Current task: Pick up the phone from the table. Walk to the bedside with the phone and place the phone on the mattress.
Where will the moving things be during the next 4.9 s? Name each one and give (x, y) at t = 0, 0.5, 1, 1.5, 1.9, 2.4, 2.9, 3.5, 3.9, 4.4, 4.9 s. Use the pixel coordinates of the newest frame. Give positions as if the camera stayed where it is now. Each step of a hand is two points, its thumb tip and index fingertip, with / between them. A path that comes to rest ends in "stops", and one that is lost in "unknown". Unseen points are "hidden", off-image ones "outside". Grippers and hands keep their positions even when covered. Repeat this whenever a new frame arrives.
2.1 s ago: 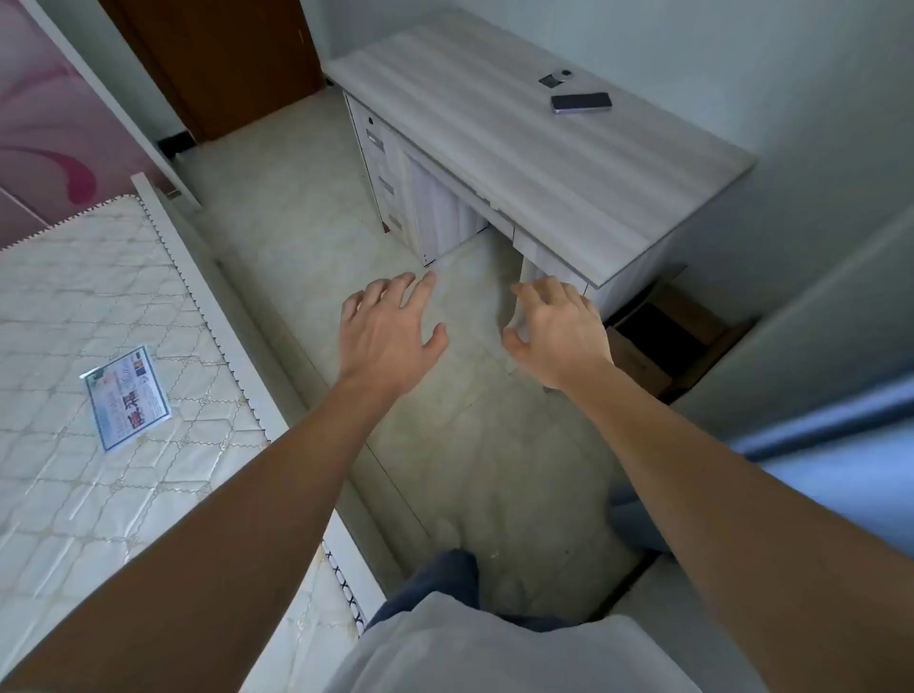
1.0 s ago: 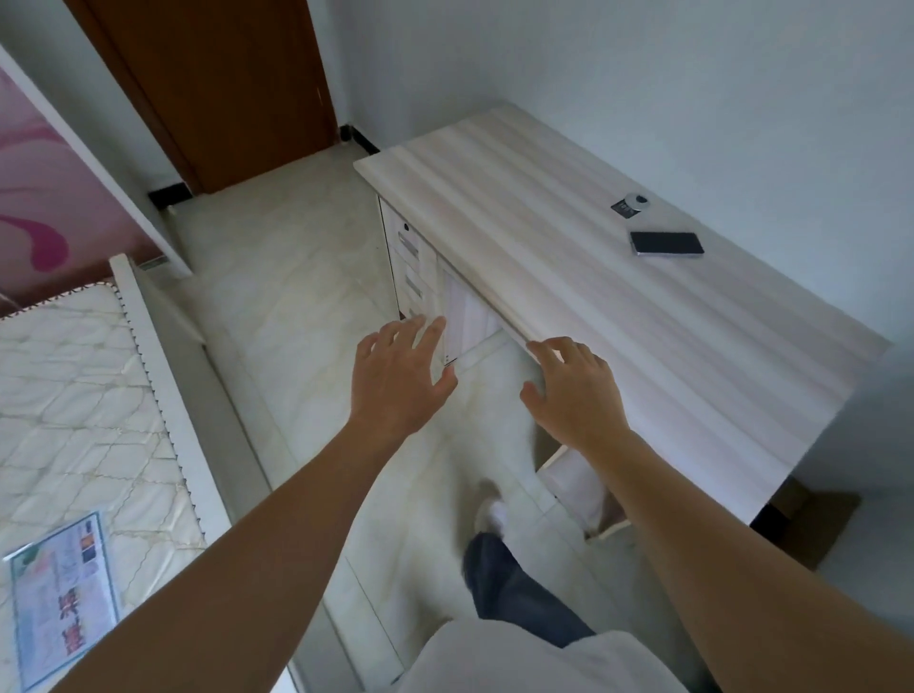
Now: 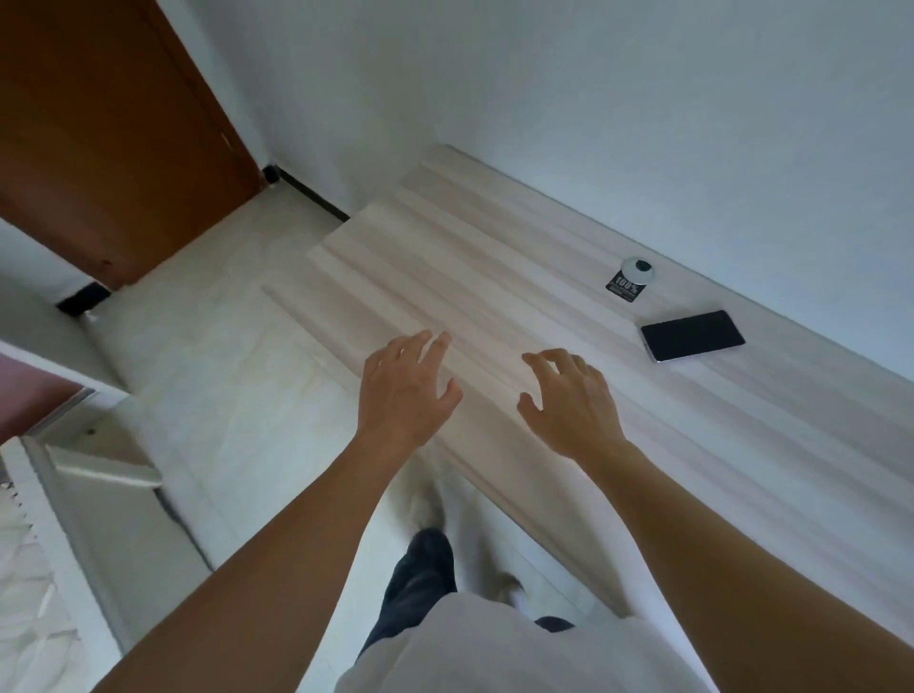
black smartphone: (691, 336) (691, 336) (691, 336) (698, 336) (695, 341) (684, 346) (679, 336) (586, 317) (518, 315) (404, 345) (243, 433)
left hand: (452, 379)/(440, 335) (537, 309)/(544, 276) (629, 337)/(627, 307) (682, 348)/(669, 322) (703, 355)/(694, 322) (701, 346)/(688, 328) (705, 326)/(696, 317) (600, 300)/(601, 292) (524, 292)/(523, 284) (402, 324)/(395, 321) (229, 417)/(221, 416)
right hand: (525, 398)/(531, 361) (606, 364)/(631, 342) (673, 420)/(702, 406) (670, 404)/(708, 388) (669, 396)/(708, 386) (671, 391)/(712, 380) (687, 346)/(722, 343) (589, 333)/(580, 334) (518, 335)/(508, 338) (424, 366)/(412, 382) (272, 436)/(267, 458)

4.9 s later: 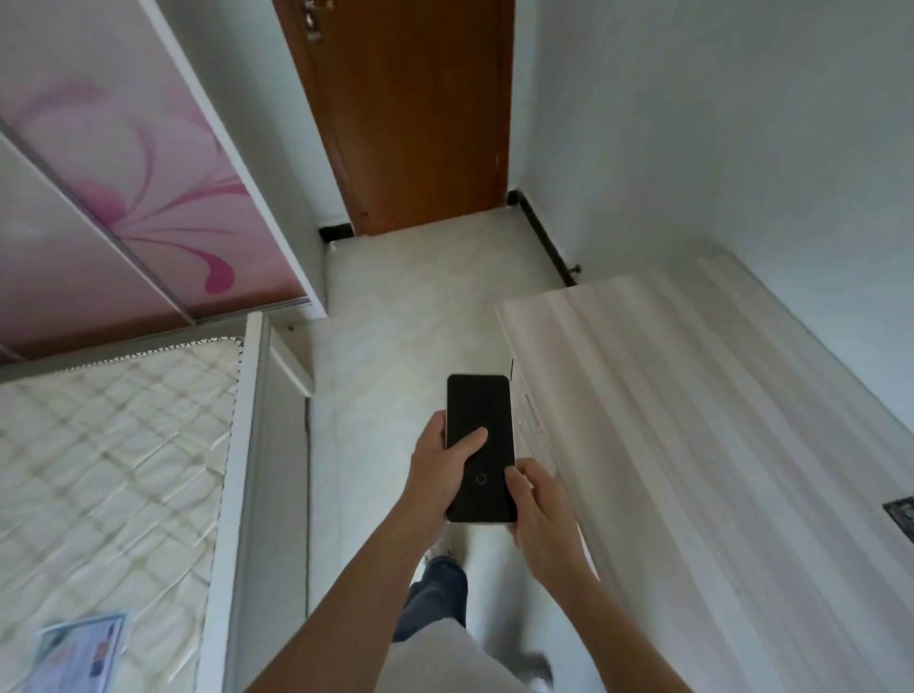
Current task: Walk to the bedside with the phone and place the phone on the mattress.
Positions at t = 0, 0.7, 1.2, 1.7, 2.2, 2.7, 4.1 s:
black smartphone: (480, 449) (313, 284) (280, 219) (278, 132) (225, 127) (114, 121) outside
left hand: (486, 432)/(475, 425) (327, 288)/(325, 290) (293, 229)/(291, 233) (284, 148)/(281, 150) (229, 146)/(226, 147) (124, 146)/(121, 148) outside
right hand: (508, 471)/(494, 487) (352, 311)/(343, 325) (315, 244)/(307, 253) (307, 160)/(304, 169) (254, 152)/(256, 164) (146, 140)/(153, 150) outside

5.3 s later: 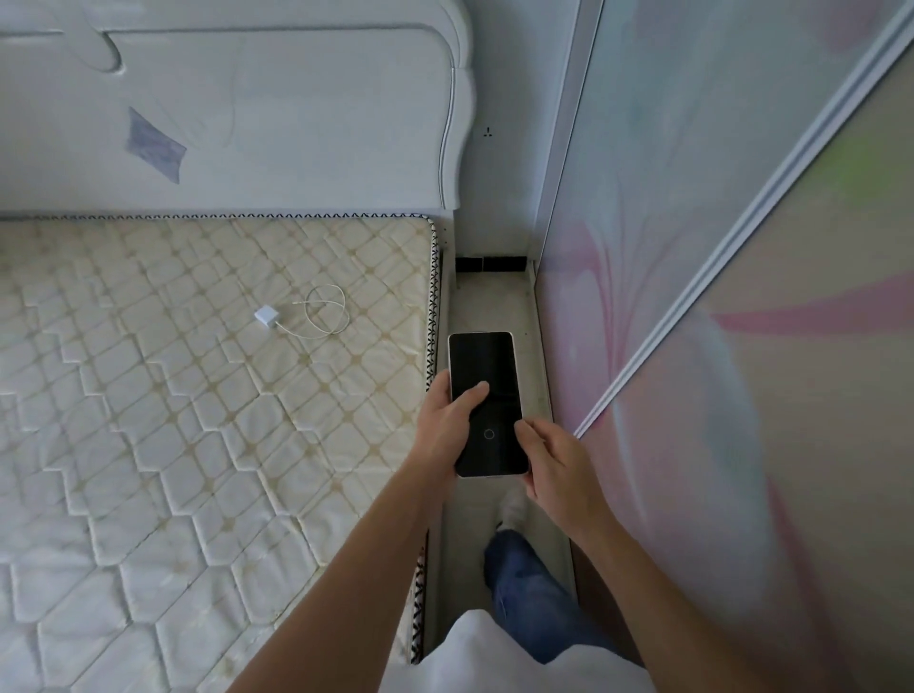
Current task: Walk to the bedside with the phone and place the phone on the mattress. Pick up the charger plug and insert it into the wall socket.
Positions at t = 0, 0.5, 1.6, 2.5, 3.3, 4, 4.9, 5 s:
black smartphone: (487, 403) (509, 246) (483, 105) (388, 91) (319, 192) (330, 264) stops
left hand: (485, 389)/(480, 382) (511, 227)/(506, 226) (483, 87)/(479, 92) (384, 76)/(379, 78) (312, 178)/(303, 183) (325, 255)/(322, 259) (298, 300)/(285, 306) (292, 324)/(276, 330)
right hand: (518, 425)/(502, 440) (538, 247)/(530, 264) (498, 97)/(490, 107) (406, 75)/(413, 89) (341, 165)/(345, 172) (372, 254)/(354, 247) (348, 255)/(337, 251) (337, 264)/(325, 261)

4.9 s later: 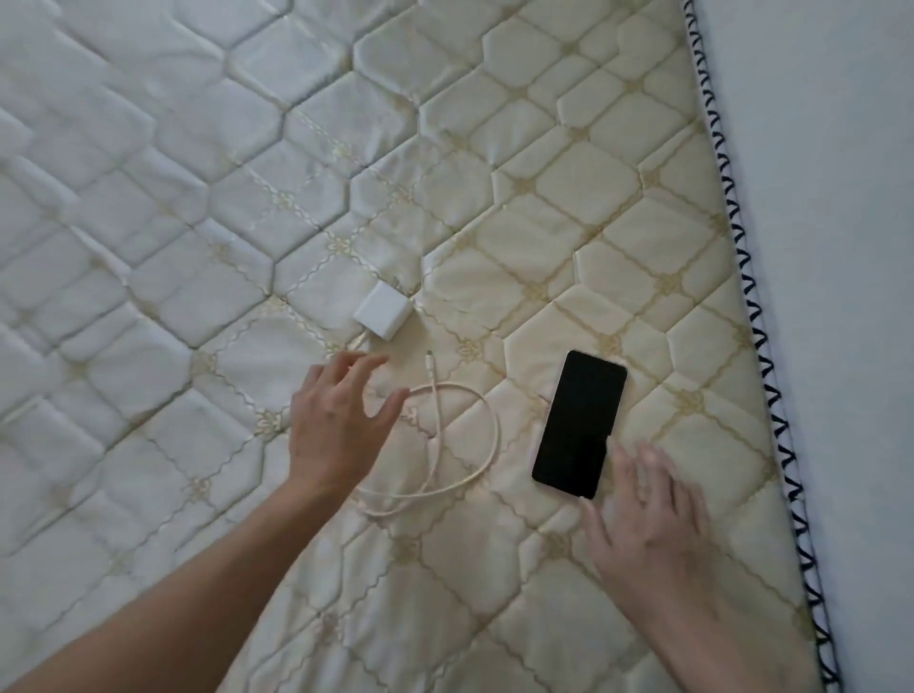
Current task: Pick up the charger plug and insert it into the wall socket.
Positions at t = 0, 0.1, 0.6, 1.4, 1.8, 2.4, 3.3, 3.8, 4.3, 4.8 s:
white charger plug: (383, 310) (383, 310) (383, 310) (375, 305) (393, 329) (502, 355) hidden hidden outside outside
white charging cable: (433, 450) (433, 450) (433, 450) (398, 464) (401, 471) (413, 464) outside outside outside outside
left hand: (402, 391)/(383, 361) (332, 394)/(313, 357) (314, 458)/(270, 358) (313, 459)/(271, 357) (315, 464)/(275, 361) (327, 452)/(291, 357) unknown
right hand: (590, 506)/(615, 452) (542, 479)/(563, 428) (349, 336)/(409, 324) (364, 312)/(389, 352) (381, 322)/(387, 353) (472, 374)/(482, 393) unknown

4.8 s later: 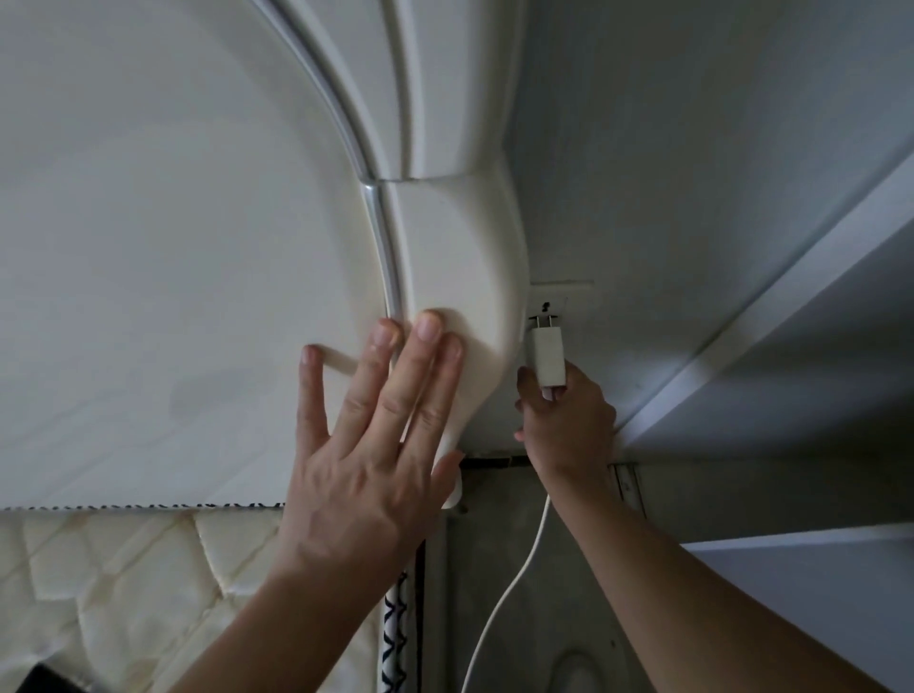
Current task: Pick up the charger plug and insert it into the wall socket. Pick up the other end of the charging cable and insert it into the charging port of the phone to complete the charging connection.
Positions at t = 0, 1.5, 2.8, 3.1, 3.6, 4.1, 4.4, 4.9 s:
white charging cable: (511, 586) (519, 578) outside stops
right hand: (529, 370)/(527, 382) (538, 348)/(532, 350) unknown

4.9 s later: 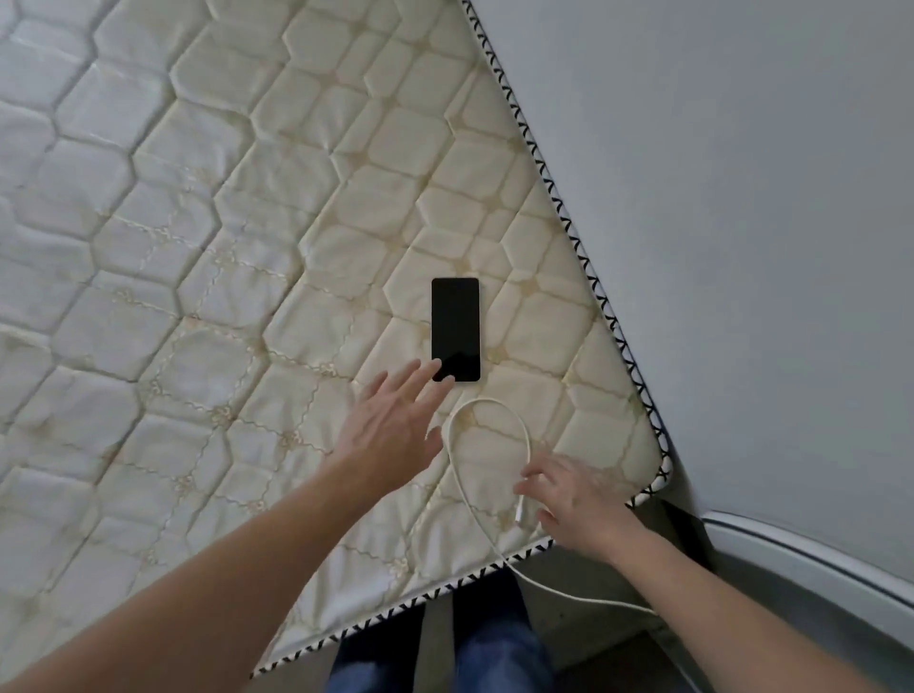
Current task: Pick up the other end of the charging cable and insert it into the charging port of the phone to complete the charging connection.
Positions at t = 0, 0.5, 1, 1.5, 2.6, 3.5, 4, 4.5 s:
black smartphone: (456, 329) (456, 329) (455, 327) (430, 288) (437, 282) (434, 282) (434, 278) (436, 267)
white charging cable: (483, 486) (478, 474) (464, 455) (458, 468) (442, 443) stops
left hand: (442, 426)/(449, 373) (436, 404)/(461, 358) (467, 369)/(488, 331) (448, 326)/(457, 269) (441, 306)/(444, 239) (441, 306)/(444, 238) (440, 305)/(446, 235) (436, 295)/(413, 216)
right hand: (544, 516)/(519, 493) (510, 500)/(512, 494) (483, 440)/(486, 435) (467, 400)/(472, 404) (441, 350)/(446, 363) (439, 341)/(448, 352) (436, 337)/(444, 348) (433, 330)/(438, 342)

